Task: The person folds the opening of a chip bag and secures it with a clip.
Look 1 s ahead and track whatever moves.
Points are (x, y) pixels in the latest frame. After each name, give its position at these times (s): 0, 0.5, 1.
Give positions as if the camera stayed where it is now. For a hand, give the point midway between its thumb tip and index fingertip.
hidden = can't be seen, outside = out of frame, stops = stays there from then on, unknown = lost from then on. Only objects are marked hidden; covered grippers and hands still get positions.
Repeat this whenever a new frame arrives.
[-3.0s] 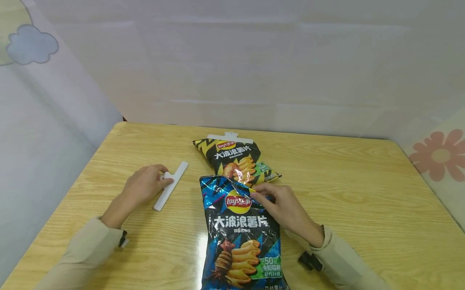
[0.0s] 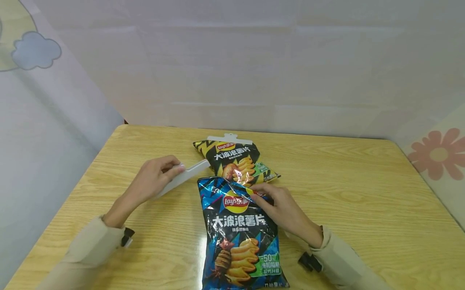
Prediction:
long white bag clip: (184, 177) (192, 175) (203, 173)
left hand: (188, 170) (197, 167) (208, 167)

